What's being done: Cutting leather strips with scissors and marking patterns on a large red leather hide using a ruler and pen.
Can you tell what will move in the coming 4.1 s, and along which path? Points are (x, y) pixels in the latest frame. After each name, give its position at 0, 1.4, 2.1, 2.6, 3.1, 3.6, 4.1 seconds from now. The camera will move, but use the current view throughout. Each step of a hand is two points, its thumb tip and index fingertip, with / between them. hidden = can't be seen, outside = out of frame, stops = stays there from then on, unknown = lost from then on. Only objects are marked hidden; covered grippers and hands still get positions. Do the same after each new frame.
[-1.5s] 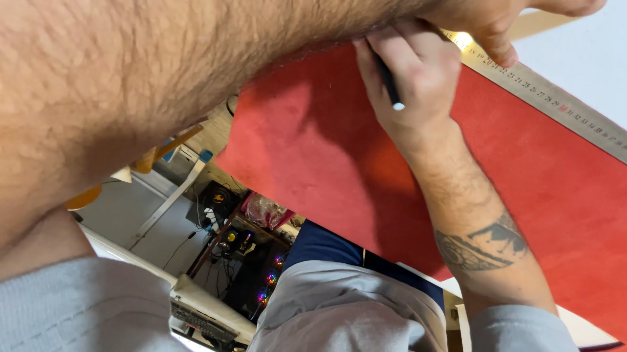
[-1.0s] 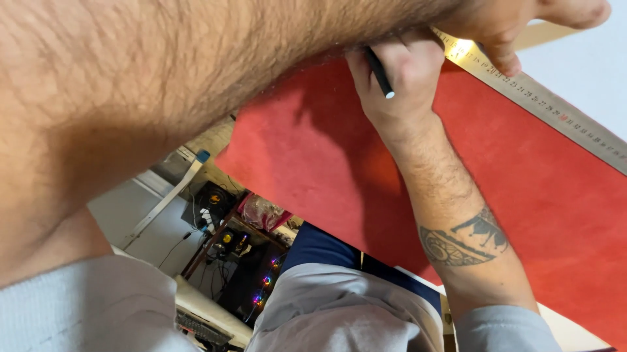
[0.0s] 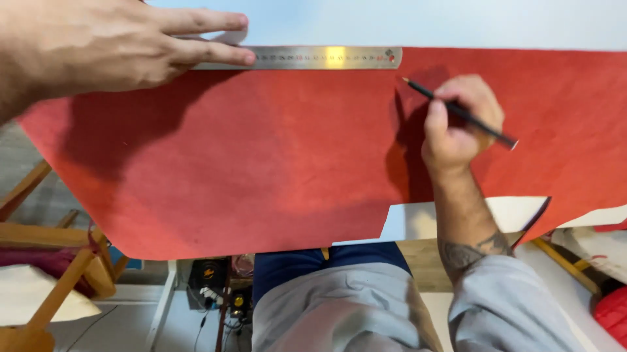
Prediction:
steel ruler: (235, 58) (233, 53) (473, 63) (454, 62) (445, 52) (465, 57) (460, 61)
black pen: (458, 112) (415, 68) outside (609, 86) (610, 78) outside outside
large red leather hide: (392, 142) (436, 150) (423, 147) (444, 141) stops
left hand: (148, 50)/(175, 54) (256, 158)/(195, 112) (329, 150)/(270, 135) (293, 144)/(236, 135) (397, 134)/(341, 111) (416, 106)/(355, 73) (414, 121)/(349, 74)
right hand: (440, 97)/(439, 98) (418, 52)/(416, 54) (604, 82)/outside (580, 81)/(588, 73) (591, 67)/(591, 63) (614, 73)/(618, 61) outside

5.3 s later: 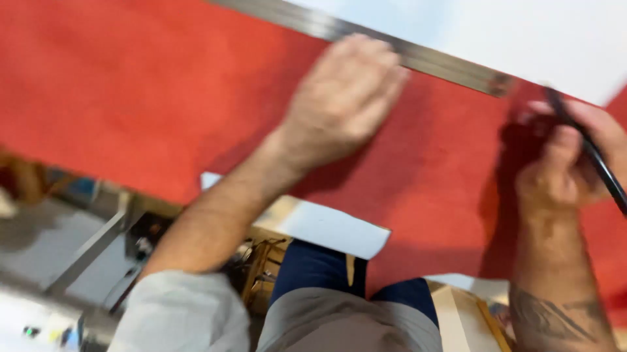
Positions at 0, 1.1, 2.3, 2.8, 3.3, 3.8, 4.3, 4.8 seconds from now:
steel ruler: (343, 31) (350, 38) (346, 38) (350, 39) (352, 40) (356, 40) (355, 41) (360, 39)
black pen: (586, 147) (519, 125) (608, 136) (578, 129) (561, 132) (568, 132) (567, 131) (482, 106)
left hand: (394, 86)/(401, 76) (284, 37)/(279, 0) (356, 27)/(365, 30) (350, 32)/(357, 43) (353, 35)/(355, 47) (377, 33)/(353, 42) (379, 32)/(350, 45) (381, 40)/(361, 41)
right hand: (571, 125)/(574, 107) (497, 117)/(507, 95) (569, 113)/(564, 109) (545, 108)/(536, 107) (530, 106)/(527, 112) (537, 108)/(536, 107) (535, 106)/(533, 108) (446, 82)/(449, 86)

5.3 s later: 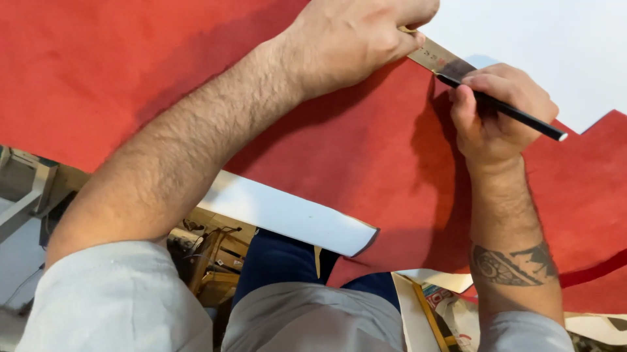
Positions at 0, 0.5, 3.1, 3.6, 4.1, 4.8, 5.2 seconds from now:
steel ruler: (407, 41) (389, 22) hidden hidden outside (409, 47) (496, 101)
black pen: (500, 106) (504, 111) outside outside (446, 150) (599, 132) (615, 191)
large red leather hide: (362, 147) (362, 147) (362, 147) (362, 147) (362, 147) (344, 134) (349, 127)
left hand: (417, 32)/(392, 36) (383, 3)/(370, 16) unknown
right hand: (463, 79)/(469, 83) (463, 83)/(471, 87) outside outside (424, 142)/(429, 135) (566, 127)/(566, 122) (572, 189)/(600, 165)

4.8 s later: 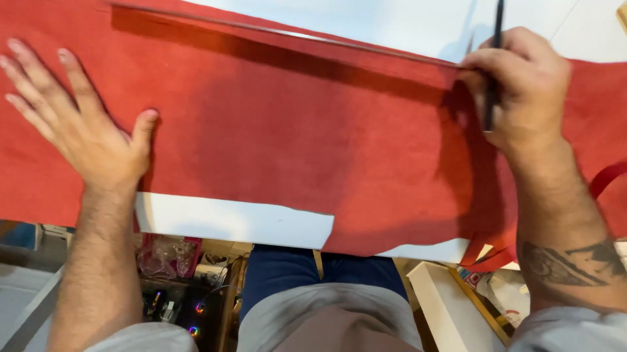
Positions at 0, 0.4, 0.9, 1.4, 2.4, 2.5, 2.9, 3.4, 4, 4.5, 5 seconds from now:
steel ruler: (294, 35) (409, 61) (428, 81) (446, 100) (293, 73) (295, 62) (310, 52) (306, 45) (307, 44) (302, 44) hidden
black pen: (494, 61) (554, 115) (576, 120) (578, 149) (513, 148) (500, 148) (459, 127) (460, 123) (455, 133) (457, 131) (462, 127)
large red leather hide: (284, 132) (272, 123) (319, 130) stops
left hand: (156, 116)/(61, 51) (166, 122)/(74, 53) (369, 109)/(334, 47) (367, 118)/(326, 59) (314, 91)/(306, 39) (318, 81)/(315, 33) (324, 69)/(317, 18) (322, 44)/(317, 20) (315, 29)/(311, 21) (309, 38)/(308, 23) unknown
right hand: (461, 65)/(465, 61) (511, 124)/(534, 93) (543, 132)/(554, 108) (538, 147)/(558, 145) (488, 138)/(492, 143) (470, 141)/(480, 141) (438, 124)/(444, 117) (437, 121)/(446, 110) (430, 129)/(441, 122) stops

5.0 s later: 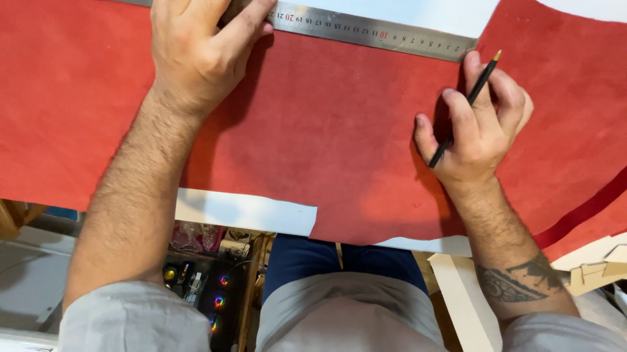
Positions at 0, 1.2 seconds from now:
black pen: (465, 110) (541, 119)
right hand: (423, 111)/(446, 100) (532, 104)/(514, 86)

